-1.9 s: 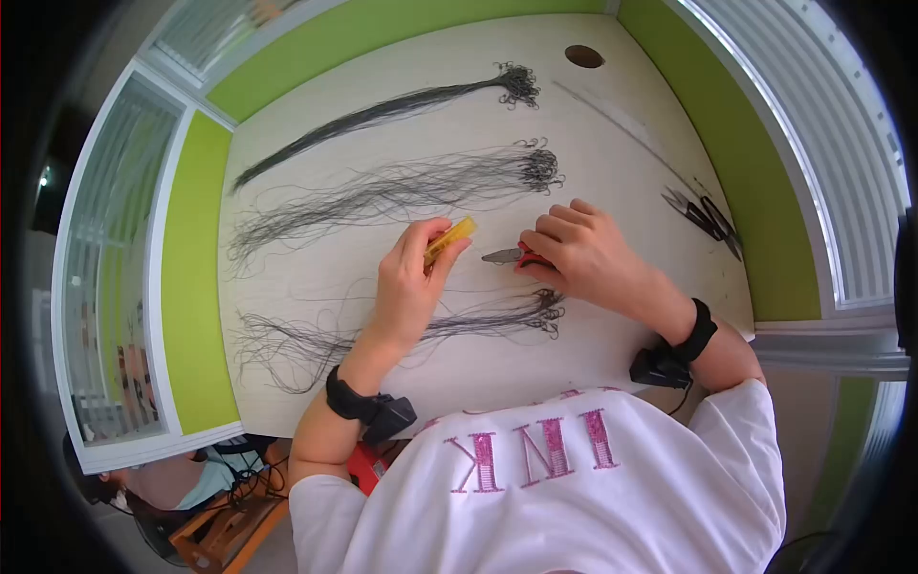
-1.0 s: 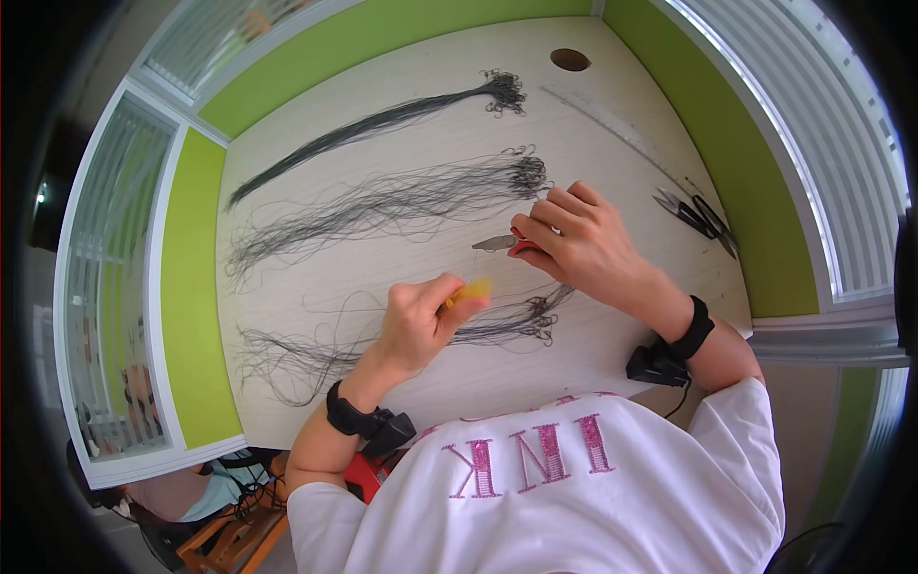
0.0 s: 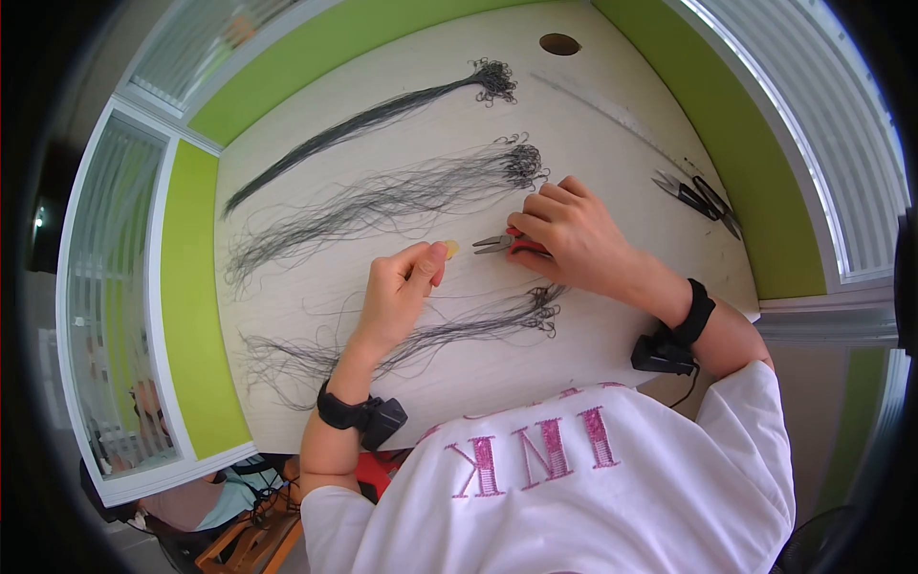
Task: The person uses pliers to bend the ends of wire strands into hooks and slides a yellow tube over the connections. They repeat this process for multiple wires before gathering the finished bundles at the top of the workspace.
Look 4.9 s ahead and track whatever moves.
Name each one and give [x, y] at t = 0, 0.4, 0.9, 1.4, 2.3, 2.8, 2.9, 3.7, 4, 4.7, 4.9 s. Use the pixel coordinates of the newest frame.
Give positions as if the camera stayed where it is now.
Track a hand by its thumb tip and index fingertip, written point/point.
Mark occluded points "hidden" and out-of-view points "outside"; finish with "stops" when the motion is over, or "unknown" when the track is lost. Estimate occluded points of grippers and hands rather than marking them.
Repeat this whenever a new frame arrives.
red-handled pliers: [509, 243] [503, 245] [496, 257] [499, 249] hidden hidden hidden [568, 174] [572, 216] [594, 253] [607, 250]
yellow tube-shaped lighter: [448, 251] [456, 257] [465, 265] [460, 275] hidden hidden hidden [232, 265] [308, 267] [466, 310] [456, 294]
single black strand with hook: [456, 248] [466, 253] [474, 262] [466, 257] hidden hidden hidden hidden hidden hidden hidden
left hand: [441, 243]/[437, 284] [444, 244]/[446, 290] [453, 250]/[452, 298] [449, 269]/[453, 300] [280, 229]/[276, 258] [251, 233]/[249, 256] [252, 233]/[250, 254] [230, 245]/[211, 237] [340, 265]/[301, 227] [467, 302]/[461, 295] [455, 294]/[446, 280]
right hand: [516, 256]/[519, 229] [510, 261]/[514, 232] [506, 269]/[511, 248] [503, 268]/[516, 247] [559, 163]/[562, 169] [563, 158]/[565, 165] [564, 157]/[566, 165] [573, 186]/[580, 167] [584, 245]/[582, 223] [626, 262]/[603, 240] [636, 261]/[619, 240]

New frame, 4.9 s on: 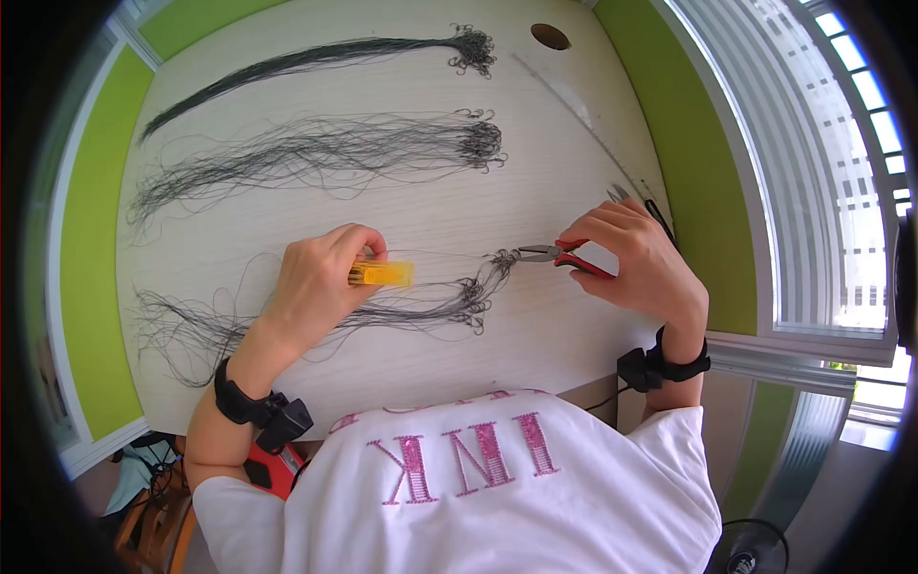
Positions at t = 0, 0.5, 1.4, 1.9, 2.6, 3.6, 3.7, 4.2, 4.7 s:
red-handled pliers: [556, 254] [548, 275] [558, 281] [555, 280] [552, 281] [575, 165] [520, 145] [454, 199] [450, 205]
yellow tube-shaped lighter: [382, 273] [378, 262] [512, 277] [500, 265] [502, 272] [403, 259] [351, 219] [319, 194] [343, 190]
single black strand with hook: hidden hidden [527, 272] [514, 275] [514, 280] [449, 220] [411, 206] [377, 192] [389, 204]
left hand: [379, 271]/[374, 254] [378, 265]/[373, 245] [492, 285]/[491, 268] [495, 273]/[488, 255] [493, 282]/[489, 264] [430, 236]/[429, 229] [403, 226]/[394, 213] [369, 205]/[372, 201] [381, 214]/[379, 212]
right hand: [584, 271]/[573, 246] [572, 286]/[561, 264] [580, 299]/[573, 274] [577, 295]/[571, 272] [573, 296]/[567, 273] [583, 213]/[557, 176] [540, 186]/[511, 156] [469, 207]/[474, 175] [465, 209]/[470, 183]

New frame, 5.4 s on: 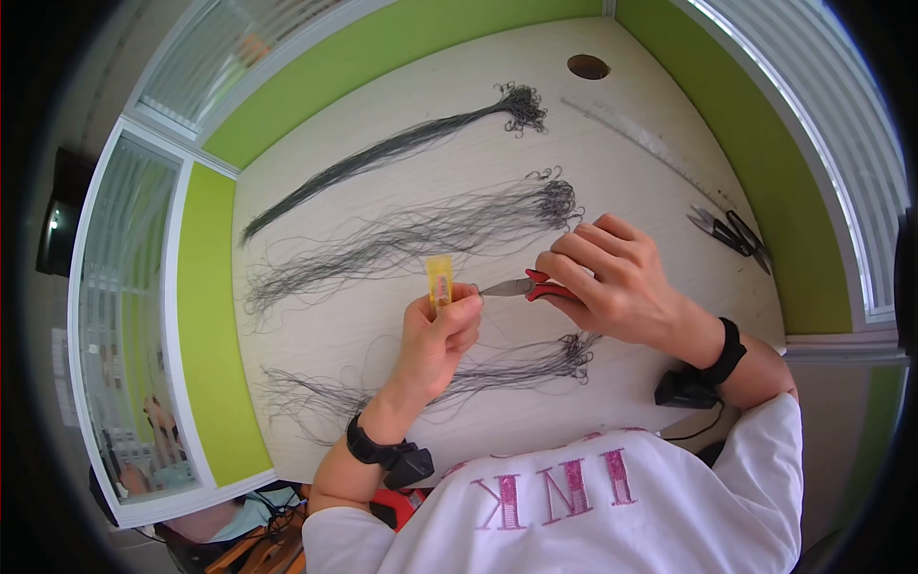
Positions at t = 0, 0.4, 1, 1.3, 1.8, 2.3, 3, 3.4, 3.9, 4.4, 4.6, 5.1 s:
red-handled pliers: [529, 286] [528, 293] [543, 270] [540, 288] [542, 292] [550, 267] [541, 279] [568, 220] [551, 262] [532, 299] [529, 302] [535, 295]
yellow tube-shaped lighter: [440, 283] [437, 285] [489, 317] [439, 267] [443, 273] [470, 323] [497, 332] [533, 376] [455, 323] [451, 331] [458, 336] [470, 333]
single black strand with hook: [479, 291] [476, 293] [486, 261] [483, 292] [486, 301] [496, 264] [491, 282] [485, 291] [477, 305] [480, 311] [484, 315] [494, 312]
left hand: [474, 299]/[476, 294] [473, 304]/[474, 294] [512, 329]/[489, 281] [441, 282]/[440, 260] [444, 281]/[439, 259] [478, 323]/[487, 308] [524, 339]/[488, 331] [538, 374]/[498, 363] [443, 338]/[463, 336] [424, 333]/[462, 350] [431, 338]/[467, 351] [458, 348]/[471, 349]
right hand: [547, 289]/[549, 267] [528, 319]/[549, 284] [533, 304]/[558, 271] [548, 297]/[560, 277] [558, 294]/[563, 279] [566, 276]/[570, 259] [560, 282]/[561, 267] [580, 230]/[577, 211] [570, 268]/[565, 246] [552, 311]/[546, 287] [551, 315]/[544, 289] [561, 293]/[549, 274]

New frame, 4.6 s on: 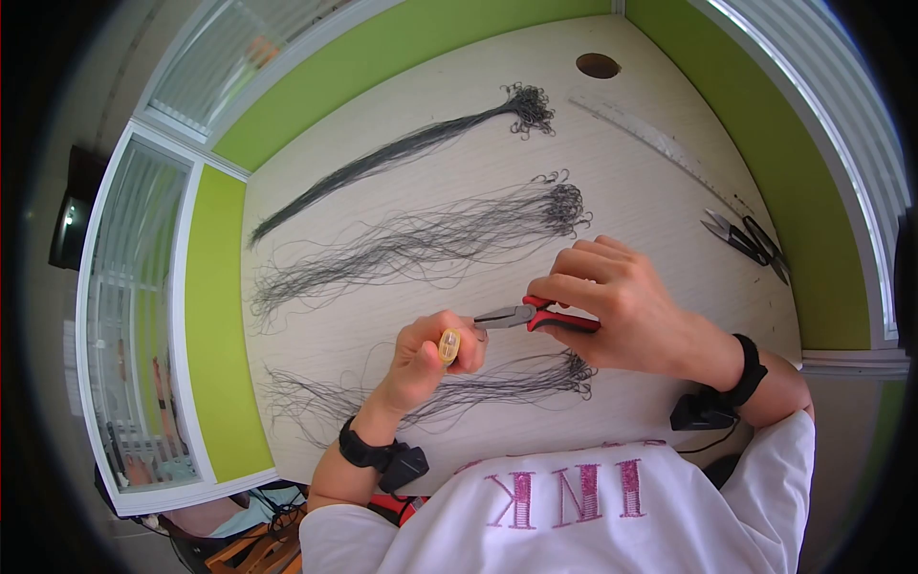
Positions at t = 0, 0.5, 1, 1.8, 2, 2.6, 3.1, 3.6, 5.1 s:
red-handled pliers: [528, 313] [534, 305] [600, 192] [591, 201] [600, 193] [595, 328] [590, 326] [614, 316] [522, 325]
yellow tube-shaped lighter: [449, 347] [462, 345] [315, 291] [219, 283] [262, 259] [500, 379] [482, 359] [506, 368] [428, 347]
single black strand with hook: [478, 326] [488, 323] [551, 197] hidden hidden hidden hidden hidden hidden
single black strand with hook: hidden hidden hidden hidden hidden hidden [560, 347] [562, 329] [470, 331]
left hand: [417, 350]/[461, 363] [446, 361]/[465, 361] [335, 299]/[329, 298] [224, 270]/[211, 270] [280, 250]/[266, 247] [493, 386]/[505, 367] [497, 366]/[495, 351] [516, 376]/[513, 359] [457, 351]/[456, 356]
right hand: [551, 327]/[543, 300] [562, 304]/[549, 284] [627, 191]/[613, 180] [620, 202]/[606, 184] [611, 205]/[612, 184] [615, 336]/[611, 310] [613, 326]/[610, 313] [637, 316]/[633, 308] [541, 336]/[525, 315]

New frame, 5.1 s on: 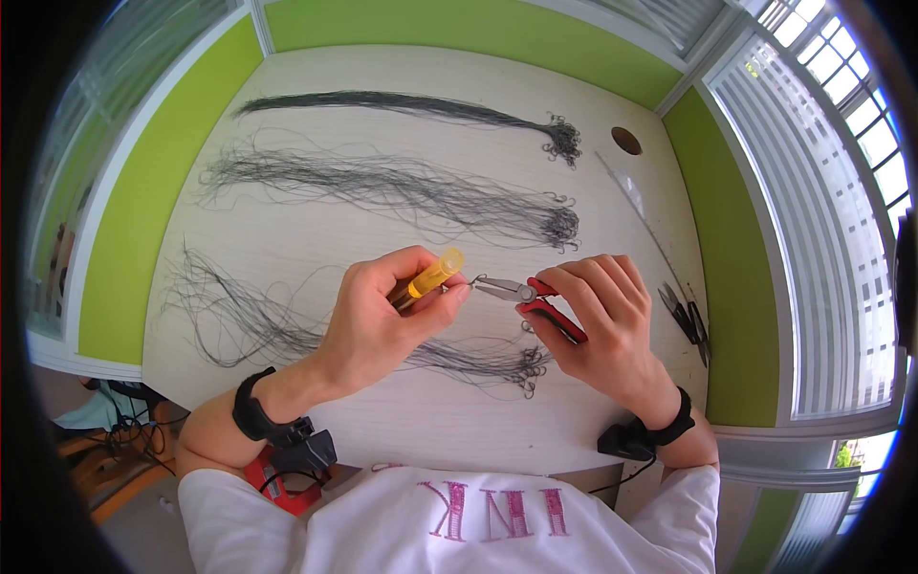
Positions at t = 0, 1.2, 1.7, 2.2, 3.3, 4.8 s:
red-handled pliers: [528, 294] [519, 300] [544, 293] [552, 297] [548, 301] [615, 242]
yellow tube-shaped lighter: [429, 278] [438, 290] [445, 276] [455, 275] [475, 317] [400, 225]
single black strand with hook: [479, 280] [473, 283] [493, 276] [495, 278] [478, 286] [555, 215]
left hand: [463, 292]/[451, 299] [460, 299]/[444, 305] [466, 296]/[458, 291] [455, 295]/[450, 272] [487, 338]/[440, 326] [426, 251]/[402, 248]
right hand: [532, 314]/[544, 282] [532, 312]/[542, 283] [530, 311]/[562, 287] [556, 300]/[571, 286] [549, 308]/[555, 291] [589, 254]/[604, 241]

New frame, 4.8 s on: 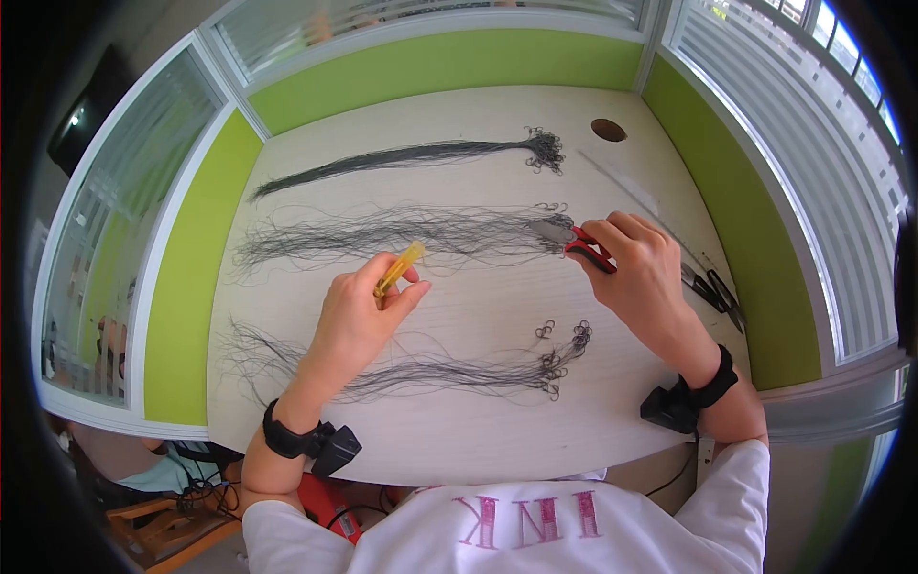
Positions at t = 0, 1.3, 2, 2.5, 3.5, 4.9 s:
red-handled pliers: [574, 237] [596, 237] [630, 195] stops
yellow tube-shaped lighter: [399, 268] [240, 238] [260, 284] [259, 296] [273, 304] [265, 262]
left hand: [425, 286]/[406, 288] [242, 222]/[219, 219] [277, 252]/[282, 269] [267, 262]/[271, 277] [287, 270]/[286, 296] [278, 270]/[275, 262]
right hand: [578, 253]/[587, 236] [607, 247]/[600, 240] [607, 225]/[621, 215] [602, 234]/[614, 174] [537, 231]/[540, 224] [556, 215]/[558, 218]

